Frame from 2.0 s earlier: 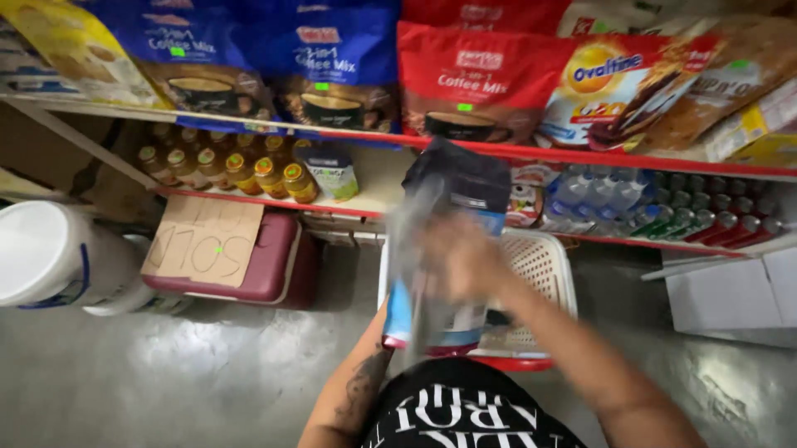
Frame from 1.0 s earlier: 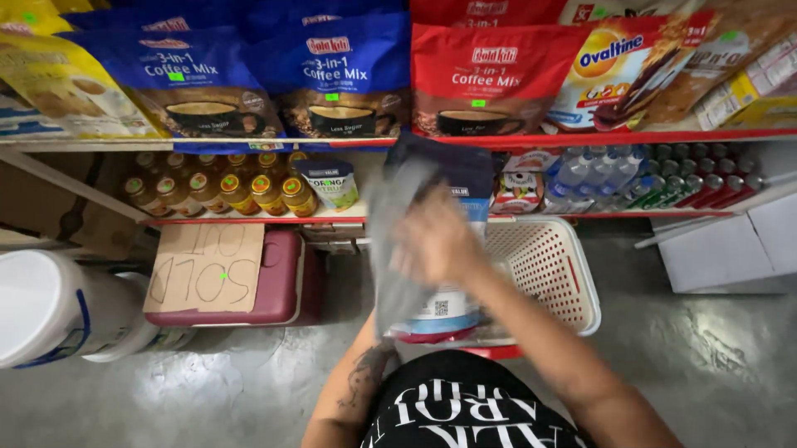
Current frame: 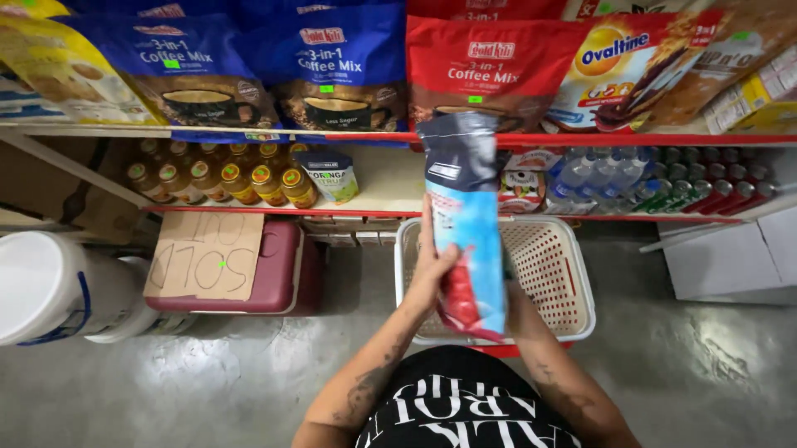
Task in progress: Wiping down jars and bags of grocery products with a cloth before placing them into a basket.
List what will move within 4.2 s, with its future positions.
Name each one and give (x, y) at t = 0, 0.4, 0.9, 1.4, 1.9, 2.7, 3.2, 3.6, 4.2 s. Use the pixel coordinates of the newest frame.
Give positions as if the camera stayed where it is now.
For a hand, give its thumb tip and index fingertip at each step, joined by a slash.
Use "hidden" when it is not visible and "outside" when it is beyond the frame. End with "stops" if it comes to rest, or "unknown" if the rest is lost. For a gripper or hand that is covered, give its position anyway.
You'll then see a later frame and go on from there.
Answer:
gray cloth: (488, 244) (527, 259) (572, 277) (547, 243) (469, 213) (436, 218) (478, 275) (474, 255) (469, 220)
raspberry iced tea pouch: (464, 230) (493, 229) (493, 239) (481, 241) (445, 229) (409, 228) (433, 231) (509, 220) (458, 214)
left hand: (448, 246)/(428, 197) (487, 244)/(426, 213) (447, 244)/(428, 211) (442, 250)/(449, 236) (424, 253)/(424, 231) (395, 254)/(393, 227) (406, 254)/(409, 229) (457, 236)/(450, 200) (426, 231)/(462, 215)
right hand: (459, 263)/(470, 235) (494, 263)/(501, 240) (524, 259)/(524, 241) (531, 246)/(532, 224) (424, 250)/(439, 212) (396, 255)/(428, 213) (469, 222)/(500, 186) (477, 259)/(508, 211) (458, 275)/(457, 217)

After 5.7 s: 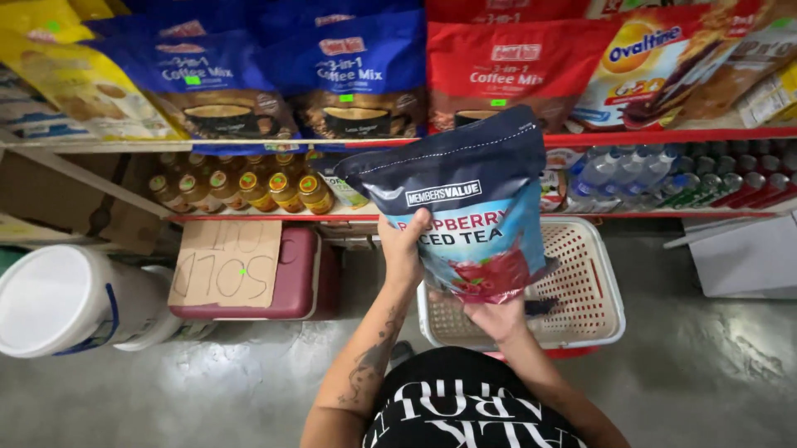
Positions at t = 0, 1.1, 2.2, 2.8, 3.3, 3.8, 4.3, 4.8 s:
gray cloth: (545, 266) hidden hidden hidden hidden (452, 205) (486, 252) (519, 299)
raspberry iced tea pouch: (463, 218) (355, 251) (399, 188) (396, 192) (394, 184) (396, 177) (399, 170) (399, 170)
raspberry iced tea pouch with green sticker: (538, 307) (538, 307) (538, 307) (538, 307) (538, 307) (538, 307) (489, 287) (496, 283)
left hand: (423, 215)/(412, 196) (351, 266)/(327, 246) (386, 189)/(377, 185) (375, 154)/(365, 138) (374, 150)/(364, 136) (414, 198)/(412, 182) (478, 306)/(477, 291) (471, 301)/(474, 301)
right hand: (515, 251)/(467, 240) (397, 234)/(385, 230) (435, 176)/(441, 164) (455, 162)/(463, 153) (462, 152)/(465, 148) (459, 204)/(461, 198) (513, 304)/(509, 299) (518, 298)/(518, 295)

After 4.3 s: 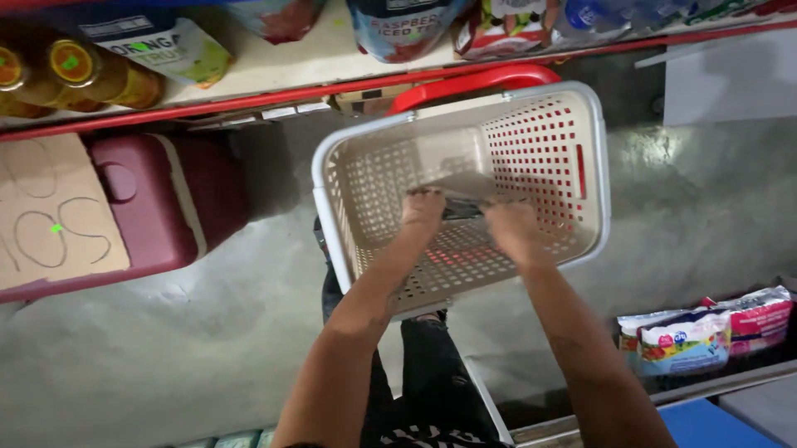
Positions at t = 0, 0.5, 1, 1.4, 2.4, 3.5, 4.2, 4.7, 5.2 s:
gray cloth: (460, 171) (507, 231) hidden outside (509, 340) (624, 269) (590, 207) hidden (515, 167)
raspberry iced tea pouch with green sticker: (461, 205) (469, 223) outside (613, 417) (400, 294) (706, 237) (468, 254) (373, 204) (402, 189)
left hand: (441, 214)/(439, 193) (434, 229)/(439, 226) (360, 313)/(562, 233) (400, 396)/(566, 309) (337, 304)/(393, 290) (678, 438)/(513, 290) (450, 296)/(494, 268) (360, 259)/(407, 236) (367, 217)/(382, 173)
right hand: (492, 219)/(486, 210) (506, 231)/(507, 224) unknown

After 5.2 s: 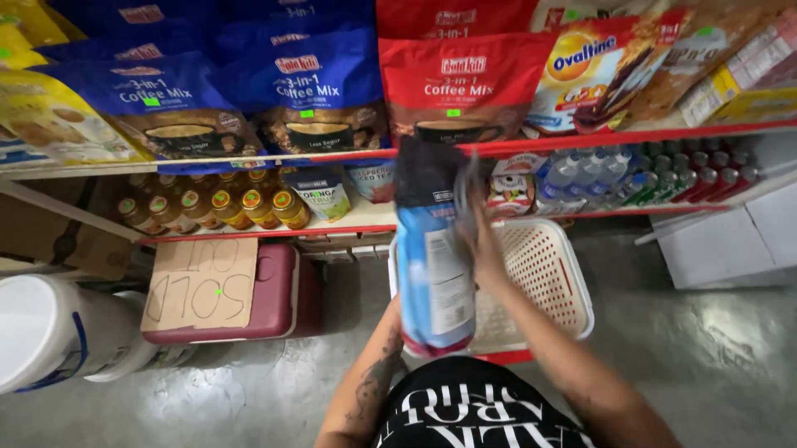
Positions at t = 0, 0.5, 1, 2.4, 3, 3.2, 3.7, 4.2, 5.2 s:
gray cloth: (466, 205) (532, 291) (555, 208) hidden (479, 180) (483, 249) (530, 291) (565, 321) (511, 312)
raspberry iced tea pouch with green sticker: (435, 246) (504, 240) (503, 252) (480, 215) (428, 234) (412, 224) (493, 243) (506, 284) (469, 291)
left hand: (417, 260)/(425, 246) (460, 261)/(423, 224) (478, 283)/(466, 253) (429, 260)/(398, 192) (412, 238)/(436, 220) (421, 239)/(444, 223) (476, 245)/(448, 224) (480, 281)/(474, 274) (449, 299)/(438, 291)
right hand: (452, 236)/(467, 203) (534, 267)/(516, 253) (556, 204)/(554, 204) (427, 305)/(449, 251) (464, 219)/(474, 180) (458, 295)/(477, 248) (532, 276)/(502, 259) (549, 289)/(518, 281) (495, 304)/(491, 283)

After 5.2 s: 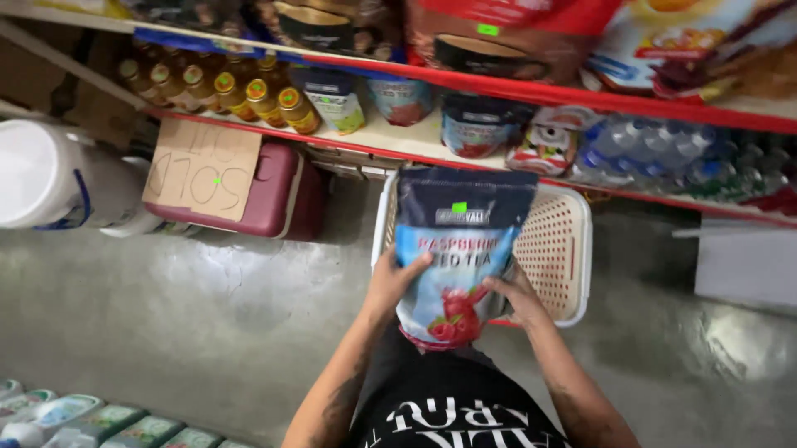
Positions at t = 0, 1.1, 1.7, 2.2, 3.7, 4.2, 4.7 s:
gray cloth: (501, 289) hidden (429, 155) hidden (582, 286) (625, 294) (503, 170)
raspberry iced tea pouch with green sticker: (456, 258) (386, 118) (396, 127) (398, 130) (395, 112) stops
raspberry iced tea pouch: (479, 127) (479, 127) (479, 127) (479, 127) (479, 127) (479, 127) (477, 144)
white plastic basket: (486, 249) (486, 249) (486, 249) (486, 249) (468, 233) (499, 253) (507, 167)
left hand: (428, 262)/(422, 249) (379, 136)/(372, 123) (390, 132)/(388, 134) (380, 128)/(402, 126) (400, 222)/(396, 207) (424, 205)/(410, 193) (459, 132)/(466, 113)
right hand: (485, 276)/(490, 251) (447, 136)/(451, 129) (442, 139)/(438, 140) (445, 110)/(425, 113) (577, 281)/(602, 267) (614, 286)/(627, 287) (512, 141)/(515, 116)

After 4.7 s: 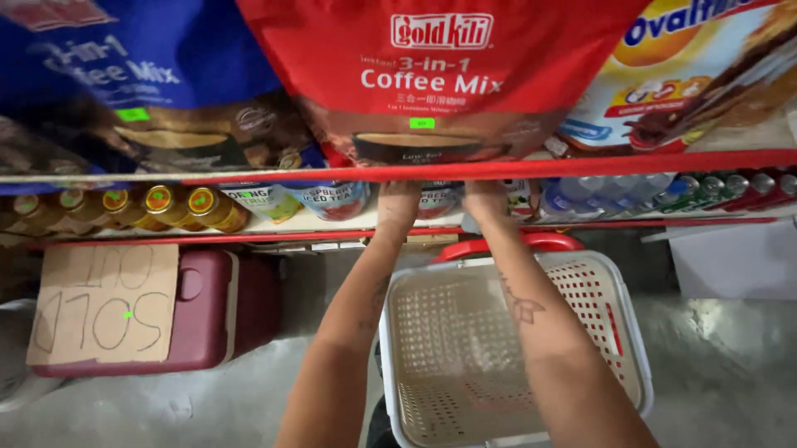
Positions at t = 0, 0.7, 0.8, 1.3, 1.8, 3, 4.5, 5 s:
gray cloth: (471, 223) (471, 242) (470, 243) (499, 312) (529, 382) hidden (458, 241) (500, 390)
raspberry iced tea pouch: (436, 199) (432, 219) (433, 225) (521, 318) (480, 350) (496, 353) stops
raspberry iced tea pouch with green sticker: hidden hidden hidden hidden hidden hidden (438, 213) (445, 341)
left hand: (413, 192)/(416, 170) (410, 223)/(405, 220) (407, 219)/(403, 217) (460, 329)/(451, 321) (451, 348)/(449, 354) (420, 165)/(422, 147) (412, 228)/(417, 217) (391, 429)/(291, 238)
right hand: (472, 190)/(470, 163) (482, 224)/(469, 212) (485, 222)/(472, 212) (601, 347)/(589, 333) (531, 356)/(517, 348) (451, 162)/(446, 146) (476, 219)/(463, 205) (535, 301)/(512, 293)

